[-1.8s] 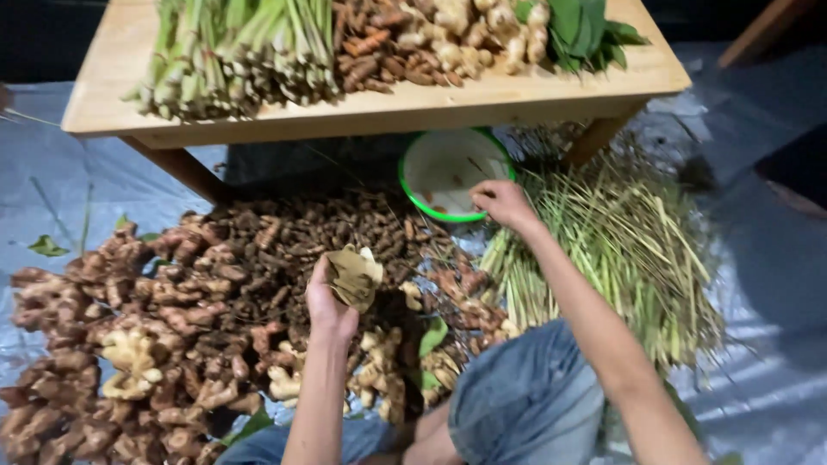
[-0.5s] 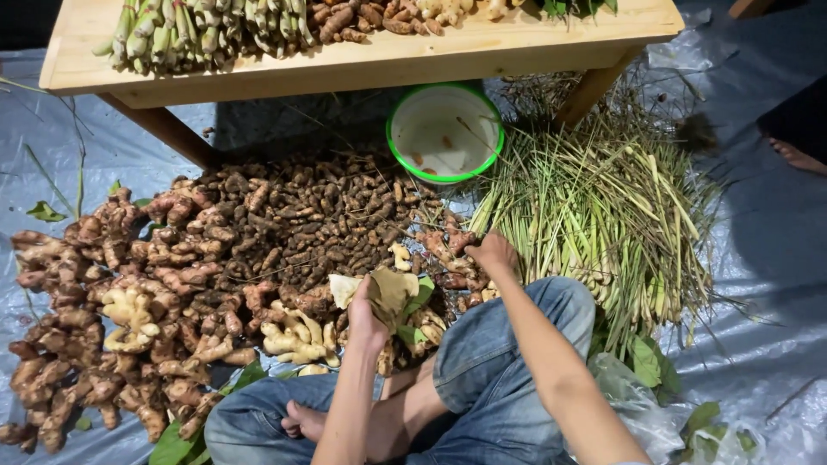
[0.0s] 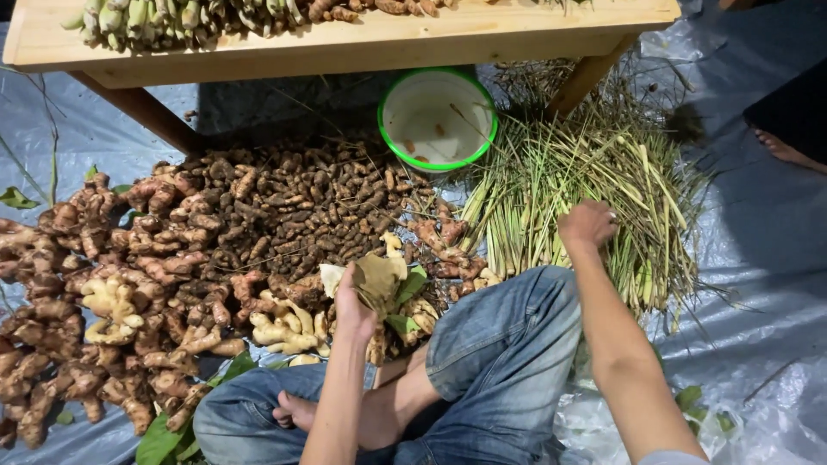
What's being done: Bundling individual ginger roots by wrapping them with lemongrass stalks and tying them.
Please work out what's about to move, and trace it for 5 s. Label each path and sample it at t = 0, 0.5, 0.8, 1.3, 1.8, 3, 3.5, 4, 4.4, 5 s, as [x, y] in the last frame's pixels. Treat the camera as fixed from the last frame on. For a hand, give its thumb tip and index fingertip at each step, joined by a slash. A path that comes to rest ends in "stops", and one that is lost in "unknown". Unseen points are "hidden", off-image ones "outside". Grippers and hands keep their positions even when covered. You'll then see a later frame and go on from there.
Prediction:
leaf-wrapped ginger bundle: [371, 280] [371, 282] [371, 282] [372, 283] [369, 282] [417, 288] [358, 308] [335, 294] [335, 249] [338, 255]
bunch of lemongrass stalks: hidden hidden hidden [568, 210] [568, 208] [511, 185] [313, 188] [305, 215] [299, 210] [299, 210]
left hand: [351, 258]/[370, 260] [350, 261]/[368, 263] [354, 260]/[372, 263] [351, 264]/[369, 265] [345, 260]/[369, 258] [382, 262]/[401, 268] [330, 286]/[354, 286] [297, 287]/[315, 275] [310, 233]/[328, 229] [311, 238]/[327, 235]
right hand: [561, 217]/[591, 209] [554, 232]/[589, 214] [561, 233]/[580, 216] [563, 248]/[596, 212] [570, 258]/[591, 214] [468, 273]/[512, 223] [349, 303]/[350, 223] [361, 288]/[347, 265] [400, 305]/[380, 271] [383, 282]/[377, 273]

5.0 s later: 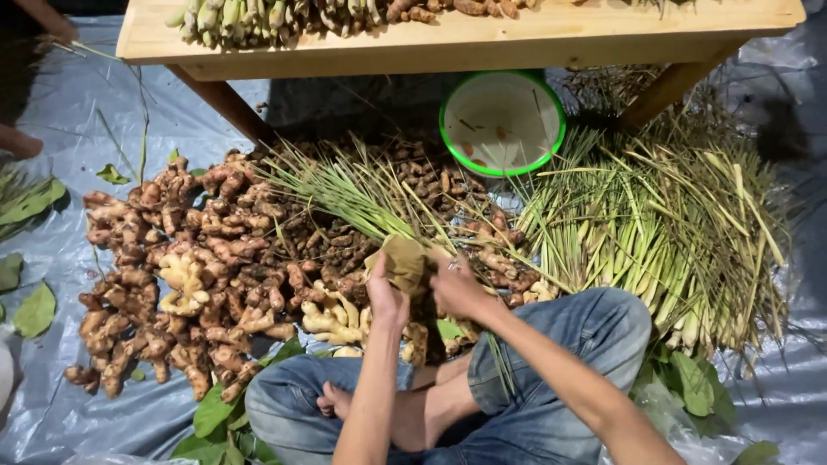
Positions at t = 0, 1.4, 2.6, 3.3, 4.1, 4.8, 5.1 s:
leaf-wrapped ginger bundle: [402, 264] [427, 263] [447, 270] [431, 280] [437, 284] [440, 278] [451, 284]
single lemongrass stalk: hidden [443, 203] [407, 207] [405, 267] [410, 259] [412, 255] [422, 242]
left hand: [378, 245]/[393, 243] [410, 238]/[431, 241] [432, 261]/[442, 254] [412, 274]/[416, 261] [432, 282]/[426, 276] [434, 279]/[427, 274] [448, 267]/[444, 271]
right hand: [441, 294]/[435, 284] [454, 210]/[450, 205] [465, 272]/[461, 265] [460, 312]/[447, 307] [457, 310]/[453, 303] [460, 301]/[455, 296] [458, 300]/[461, 291]

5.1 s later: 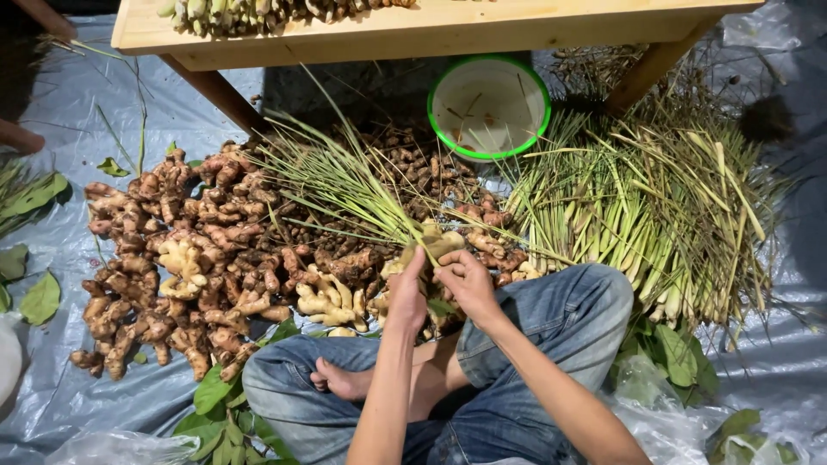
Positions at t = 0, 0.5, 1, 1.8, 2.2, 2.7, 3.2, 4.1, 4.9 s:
leaf-wrapped ginger bundle: [429, 253] [439, 245] [434, 241] [383, 219] [364, 216] [447, 258] [433, 275] [435, 266] [449, 293]
single lemongrass stalk: [401, 214] [410, 204] [403, 210] [391, 226] [403, 222] [428, 211] [441, 214] [422, 210] [443, 223]
left hand: [423, 236]/[423, 242] [420, 228]/[413, 252] [424, 226]/[420, 226] [376, 203]/[373, 202] [361, 185]/[359, 191] [419, 235]/[449, 238] [444, 298]/[451, 249] [437, 263]/[439, 254] [421, 247]/[418, 244]
right hand: [437, 270]/[440, 262] [442, 259]/[442, 260] [451, 258]/[442, 258] [455, 297]/[456, 286] [476, 289]/[475, 283] [446, 275]/[447, 273] [467, 265]/[460, 266] [459, 288]/[456, 280] [455, 277]/[453, 278]

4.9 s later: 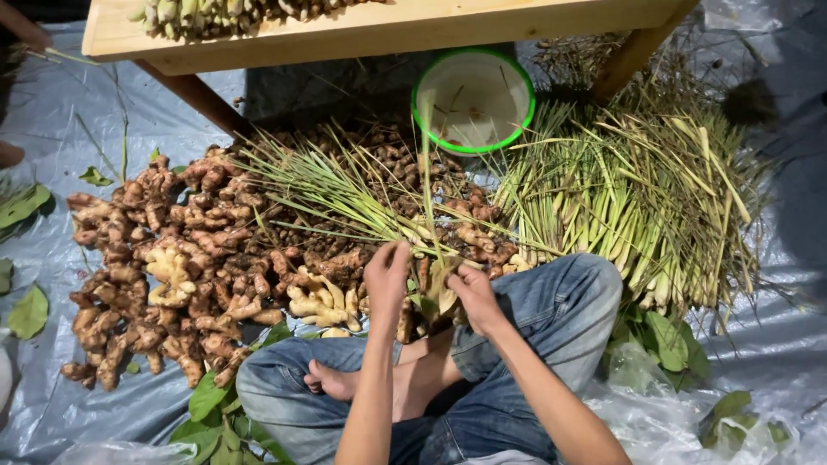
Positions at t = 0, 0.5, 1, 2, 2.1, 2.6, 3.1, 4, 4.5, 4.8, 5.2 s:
leaf-wrapped ginger bundle: [438, 289] [442, 306] [441, 312] [442, 314] [443, 316] [441, 318] [432, 301] [437, 275] [448, 296] [454, 285] [455, 286]
single lemongrass stalk: [429, 220] [422, 214] [417, 214] [416, 209] [419, 209] [408, 211] [402, 210] [372, 226] [429, 220] [459, 218] [448, 212]
left hand: [407, 245]/[405, 242] [433, 244]/[439, 251] [430, 243]/[435, 247] [431, 240]/[436, 243] [431, 245]/[438, 250] [422, 238]/[430, 241] [423, 248]/[431, 253] [381, 244]/[393, 243] [459, 285]/[446, 272] [463, 284]/[457, 271] [444, 258]/[447, 267]
right hand: [444, 274]/[441, 275] [437, 281]/[432, 283] [438, 282]/[433, 290] [445, 295]/[433, 286] [447, 293]/[435, 286] [446, 300]/[436, 299] [438, 283]/[428, 284] [451, 267]/[448, 274] [454, 259]/[460, 253] [459, 252]/[458, 246] [462, 284]/[456, 276]

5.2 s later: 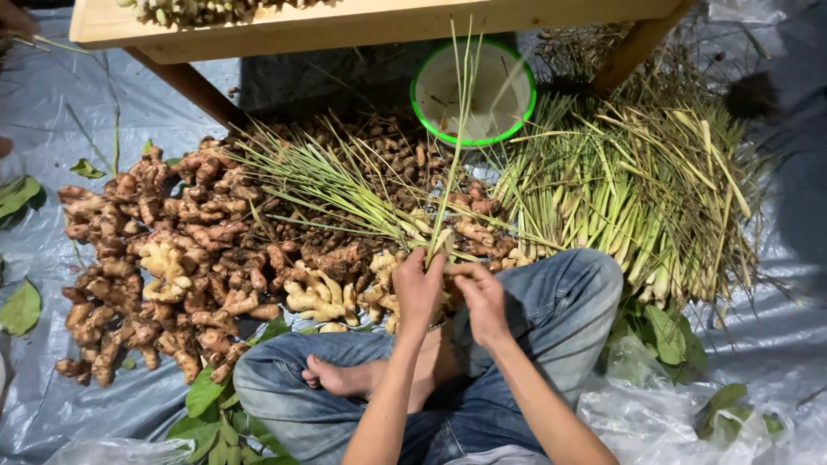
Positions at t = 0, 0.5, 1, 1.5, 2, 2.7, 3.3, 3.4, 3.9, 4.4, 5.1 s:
leaf-wrapped ginger bundle: [451, 279] [462, 276] [444, 293] [441, 295] [446, 292] [446, 288] [448, 293] [449, 293] [444, 293] [439, 294] [441, 309]
single lemongrass stalk: [443, 204] [466, 221] [415, 215] [405, 212] [401, 213] [406, 215] [385, 216] [383, 216] [389, 217] [390, 211] [387, 218]
left hand: [439, 251]/[442, 260] [445, 259]/[453, 264] [425, 247]/[427, 240] [418, 241]/[421, 235] [423, 255]/[423, 246] [428, 262]/[426, 249] [412, 251]/[411, 238] [412, 251]/[410, 244] [421, 254]/[414, 250] [417, 250]/[415, 247] [391, 239]/[390, 224]
right hand: [458, 278]/[452, 269] [463, 262]/[460, 255] [443, 281]/[446, 273] [427, 299]/[430, 286] [442, 287]/[440, 282] [435, 291]/[441, 279] [438, 293]/[442, 281] [440, 293]/[444, 281] [433, 296]/[438, 284] [426, 296]/[431, 283] [427, 315]/[433, 298]

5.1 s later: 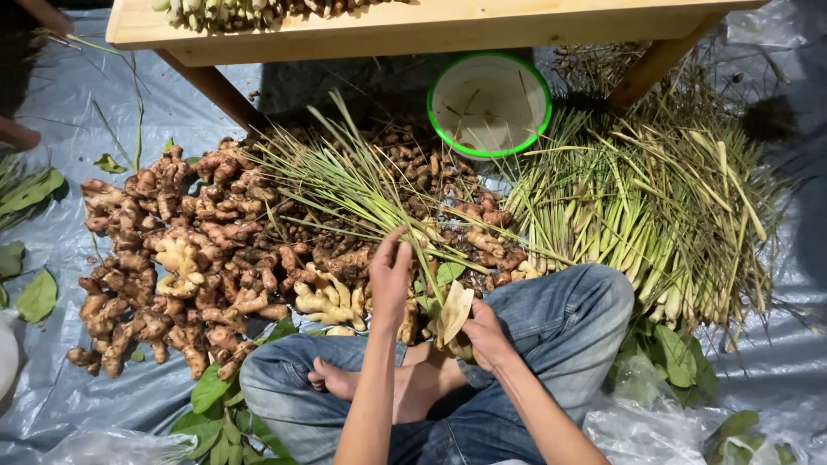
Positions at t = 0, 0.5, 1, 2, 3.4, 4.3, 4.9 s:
leaf-wrapped ginger bundle: [454, 315] [454, 312] [461, 296] [462, 261] [449, 270] [466, 256] [446, 300]
single lemongrass stalk: [404, 222] [416, 220] [404, 221] [425, 216] [429, 235] [396, 236] [399, 243]
left hand: [408, 243]/[407, 228] [434, 261]/[435, 249] [425, 261]/[427, 251] [420, 259]/[425, 262] [425, 264]/[437, 269] [396, 243]/[408, 239] [403, 248]/[417, 241]
right hand: [439, 320]/[446, 304] [441, 313]/[446, 301] [461, 285]/[464, 278] [450, 267]/[458, 249] [442, 269]/[457, 279] [468, 251]/[462, 247] [443, 290]/[441, 278]

